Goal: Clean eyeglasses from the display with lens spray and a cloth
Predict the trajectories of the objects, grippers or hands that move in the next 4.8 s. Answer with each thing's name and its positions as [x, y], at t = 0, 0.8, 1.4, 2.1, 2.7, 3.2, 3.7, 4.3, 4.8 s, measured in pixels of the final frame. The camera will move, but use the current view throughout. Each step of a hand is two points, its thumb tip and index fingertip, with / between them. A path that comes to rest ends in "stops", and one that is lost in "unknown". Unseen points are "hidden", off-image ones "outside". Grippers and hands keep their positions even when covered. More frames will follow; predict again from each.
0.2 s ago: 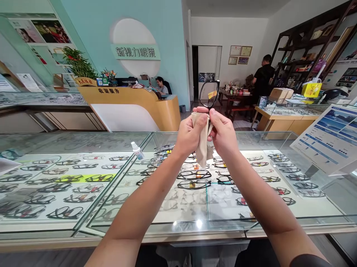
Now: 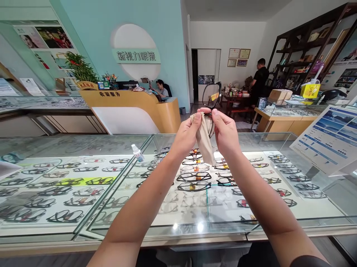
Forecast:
black-framed eyeglasses with yellow tag: [211, 108] [204, 114] [248, 89] [228, 112] [222, 129] [219, 130] [202, 107] stops
beige cleaning cloth: [205, 139] [195, 125] [211, 148] [224, 206] [224, 201] stops
left hand: [201, 111]/[207, 120] [193, 113]/[203, 117] [213, 123]/[222, 123] [250, 202]/[246, 198] [214, 140]/[206, 104] [212, 142]/[201, 111] [197, 122]/[177, 99] stops
right hand: [213, 109]/[200, 111] [199, 123]/[195, 127] [244, 96]/[234, 94] [233, 105]/[223, 120] [221, 126]/[219, 143] [222, 117]/[220, 133] [214, 123]/[219, 102] [256, 89]/[242, 100] [238, 117]/[242, 100]

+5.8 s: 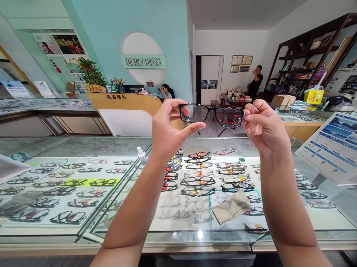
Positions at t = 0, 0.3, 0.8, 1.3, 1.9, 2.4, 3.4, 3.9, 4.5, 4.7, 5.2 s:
black-framed eyeglasses with yellow tag: [212, 114] [212, 114] [213, 115] [215, 116] [215, 115] [205, 109] [210, 110] [208, 111] [203, 107] [202, 106] [206, 107]
left hand: [208, 127]/[187, 107] [207, 127]/[187, 107] [209, 128]/[189, 107] [210, 130]/[190, 108] [210, 130]/[190, 108] [203, 123]/[181, 103] [210, 124]/[188, 102] [210, 122]/[187, 104] [197, 114]/[177, 98] [194, 113]/[177, 99] [199, 115]/[182, 102]
right hand: [244, 119]/[257, 110] [245, 118]/[259, 111] [244, 116]/[256, 110] [246, 115]/[257, 108] [244, 116]/[256, 110] [224, 122]/[227, 103] [220, 121]/[228, 100] [220, 122]/[225, 107] [221, 120]/[226, 105] [221, 119]/[225, 103] [227, 116]/[229, 102]

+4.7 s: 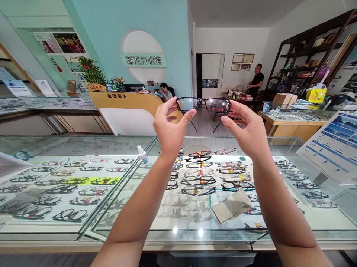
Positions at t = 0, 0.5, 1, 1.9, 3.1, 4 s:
black-framed eyeglasses with yellow tag: [203, 105] [207, 106] [210, 108] [205, 105] [219, 115] [212, 108]
left hand: [195, 112]/[178, 98] [199, 114]/[183, 101] [203, 114]/[185, 106] [197, 113]/[180, 97] [214, 132]/[192, 113] [204, 121]/[181, 100]
right hand: [222, 118]/[226, 102] [228, 115]/[230, 100] [231, 113]/[231, 102] [232, 109]/[229, 103] [238, 106]/[231, 101] [245, 107]/[238, 98]

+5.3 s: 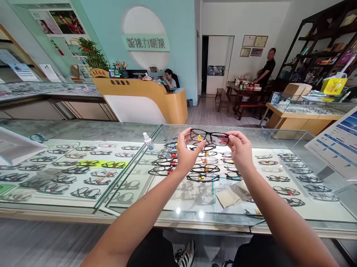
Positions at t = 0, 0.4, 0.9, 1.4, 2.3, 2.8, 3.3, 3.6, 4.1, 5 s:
black-framed eyeglasses with yellow tag: [209, 137] [209, 138] [208, 141] [212, 141] [210, 140] [242, 142] [240, 146] stops
translucent pink-brown eyeglasses: [230, 141] [230, 141] [230, 141] [230, 141] [230, 141] [230, 141] [230, 141] [230, 141] [232, 140] [212, 144]
left hand: [204, 142]/[191, 129] [205, 142]/[191, 128] [211, 149]/[200, 130] [208, 147]/[193, 129] [206, 142]/[204, 144] [233, 142]/[231, 144] [233, 146]/[232, 147] [233, 145]/[232, 145] [230, 140]/[230, 141] [214, 146]/[209, 147]
right hand: [229, 135]/[227, 134] [228, 138]/[225, 135] [216, 144]/[215, 147] [218, 143]/[216, 145] [239, 133]/[233, 132] [266, 139]/[262, 140] [263, 140]/[258, 141] [262, 139]/[258, 141] [261, 139]/[257, 141] [258, 139]/[254, 141]

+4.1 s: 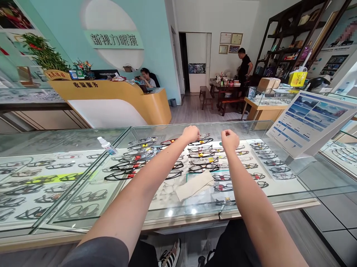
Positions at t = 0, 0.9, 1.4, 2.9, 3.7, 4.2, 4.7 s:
translucent pink-brown eyeglasses: [202, 136] [164, 144] [161, 143] [169, 148] [168, 147] [165, 145] [164, 145]
left hand: [198, 137]/[199, 138] [165, 145]/[166, 146] [163, 144]/[165, 146] [171, 150]/[174, 151] [170, 148]/[173, 150] [166, 146]/[170, 148] [166, 146]/[170, 146]
right hand: [225, 133]/[221, 135] [220, 133]/[218, 135] [204, 135]/[203, 136] [179, 145]/[178, 142] [175, 148]/[176, 146] [175, 148]/[175, 146] [172, 148]/[173, 146]

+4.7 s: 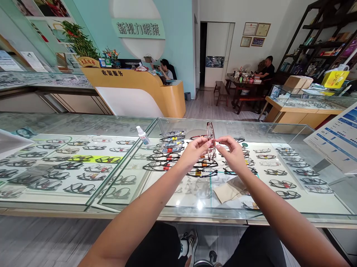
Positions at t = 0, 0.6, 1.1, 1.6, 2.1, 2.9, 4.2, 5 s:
left hand: [213, 142]/[212, 142] [213, 142]/[212, 143] [210, 141]/[209, 144] [210, 139]/[212, 141] [214, 145]/[212, 148] [213, 141]/[208, 146] [209, 139]/[205, 143] [212, 141]/[210, 145]
right hand: [216, 145]/[216, 142] [213, 149]/[215, 152] [220, 145]/[222, 149] [214, 147]/[217, 140] [246, 129]/[227, 138] [224, 146]/[230, 128] [223, 148]/[218, 146] [211, 154]/[209, 145]

